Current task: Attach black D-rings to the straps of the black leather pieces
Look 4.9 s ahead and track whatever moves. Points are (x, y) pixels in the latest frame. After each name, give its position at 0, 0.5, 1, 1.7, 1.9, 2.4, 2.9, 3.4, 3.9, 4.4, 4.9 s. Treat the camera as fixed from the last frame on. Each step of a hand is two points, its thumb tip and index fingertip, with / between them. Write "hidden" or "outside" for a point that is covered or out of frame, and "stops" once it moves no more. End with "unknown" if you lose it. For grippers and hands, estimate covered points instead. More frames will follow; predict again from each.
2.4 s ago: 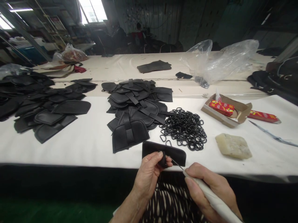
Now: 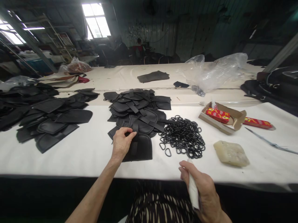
awl with white wrapped handle: (193, 189) (166, 160) (197, 165) (195, 167) (197, 171) (195, 174) (189, 177) (186, 187) (192, 187) (173, 215) (183, 202)
black leather piece with strap: (136, 148) (148, 161) (159, 176) (161, 172) (161, 175) (163, 177) (165, 183) (162, 178) (168, 175) (166, 178) (166, 170)
black D-ring: hidden hidden (180, 154) (179, 167) (178, 170) (171, 170) hidden hidden hidden hidden (166, 182)
left hand: (133, 132)/(132, 133) (144, 147)/(142, 151) (161, 163)/(163, 161) (168, 168)/(173, 171) (166, 171)/(173, 177) (167, 173)/(172, 179) (168, 173)/(169, 171) (166, 169)/(165, 168) (164, 170)/(168, 186) (165, 175)/(170, 178) (169, 166)/(172, 172)
right hand: (182, 172)/(179, 164) (169, 153)/(164, 157) (185, 152)/(183, 152) (178, 158)/(182, 162) (178, 163)/(182, 166) (175, 168)/(180, 169) (173, 167)/(177, 169) (172, 174)/(178, 175) (180, 171)/(183, 175) (169, 204)/(165, 215) (174, 182)/(174, 187)

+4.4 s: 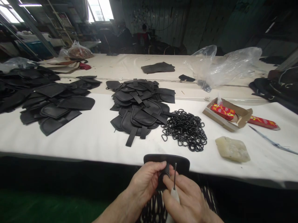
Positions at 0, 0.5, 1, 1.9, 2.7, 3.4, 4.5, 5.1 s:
awl with white wrapped handle: (174, 198) (183, 188) (184, 176) (173, 180) (191, 174) (184, 162) (179, 165) (181, 169)
black leather piece with strap: (167, 166) (168, 159) (166, 156) (165, 155) (163, 150) (165, 158) (162, 159) (163, 158)
black D-ring: hidden (167, 170) hidden hidden (176, 155) (178, 146) (168, 149) hidden
left hand: (166, 163)/(171, 167) (171, 156)/(174, 161) (169, 153)/(173, 157) (169, 152)/(173, 157) (163, 146)/(158, 139) (167, 148)/(168, 157) (169, 148)/(170, 148) (160, 150)/(163, 162)
right hand: (171, 189)/(166, 198) (175, 170)/(175, 174) (176, 164)/(179, 164) (175, 168)/(168, 168) (183, 161)/(185, 164) (180, 151)/(180, 152) (172, 155)/(174, 156) (176, 155)/(177, 157)

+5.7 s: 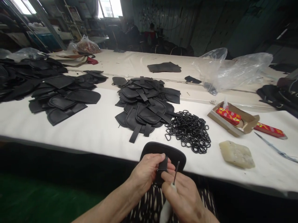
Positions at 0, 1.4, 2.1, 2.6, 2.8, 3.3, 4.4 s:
awl with white wrapped handle: (169, 203) (176, 177) (186, 175) (186, 171) (186, 171) (185, 170) (172, 187)
black D-ring: hidden hidden (165, 172) (160, 173) (161, 173) hidden (162, 165)
left hand: (166, 153)/(170, 162) (170, 161)/(169, 174) (167, 157)/(173, 167) (164, 156)/(165, 164) (165, 156)/(168, 163) (164, 155)/(168, 163) (167, 153)/(164, 157)
right hand: (170, 185)/(162, 192) (172, 164)/(173, 169) (182, 160)/(184, 163) (179, 157)/(184, 164) (179, 156)/(184, 163) (179, 155)/(183, 162) (172, 169)/(170, 172)

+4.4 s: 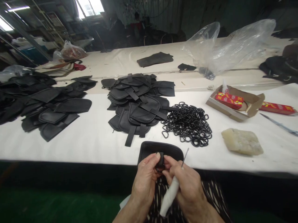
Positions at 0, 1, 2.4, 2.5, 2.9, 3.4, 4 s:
awl with white wrapped handle: (171, 192) (176, 196) (296, 168) outside (248, 181) (207, 168) (191, 185)
black leather piece with strap: (161, 155) (162, 155) (164, 146) (164, 146) (165, 151) stops
black D-ring: (159, 168) (161, 168) (163, 157) (163, 157) (164, 162) stops
right hand: (170, 171)/(168, 176) (172, 175)/(172, 181) (265, 144)/(265, 156) (269, 147)/(268, 158) (214, 162)/(214, 172) (184, 155)/(185, 163) (171, 166)/(171, 171)

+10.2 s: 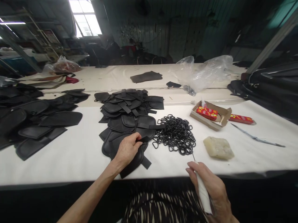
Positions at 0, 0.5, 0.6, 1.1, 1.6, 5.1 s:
awl with white wrapped handle: (202, 189) (199, 168) (195, 167) (184, 162) (182, 158) hidden
black leather piece with strap: (133, 159) (156, 175) (167, 178) (166, 176) (165, 177) hidden
black leather piece with strap: (116, 144) (123, 148) (123, 148) (123, 148) (123, 148) hidden
black D-ring: hidden hidden (189, 152) (181, 151) (174, 147) hidden
left hand: (140, 142)/(141, 143) (158, 150)/(153, 153) (164, 151)/(160, 154) (167, 153)/(169, 153) (167, 153)/(170, 159) unknown
right hand: (190, 172)/(188, 165) (194, 156)/(192, 154) (192, 156)/(189, 153) (185, 151)/(181, 151) (178, 147)/(177, 149) unknown

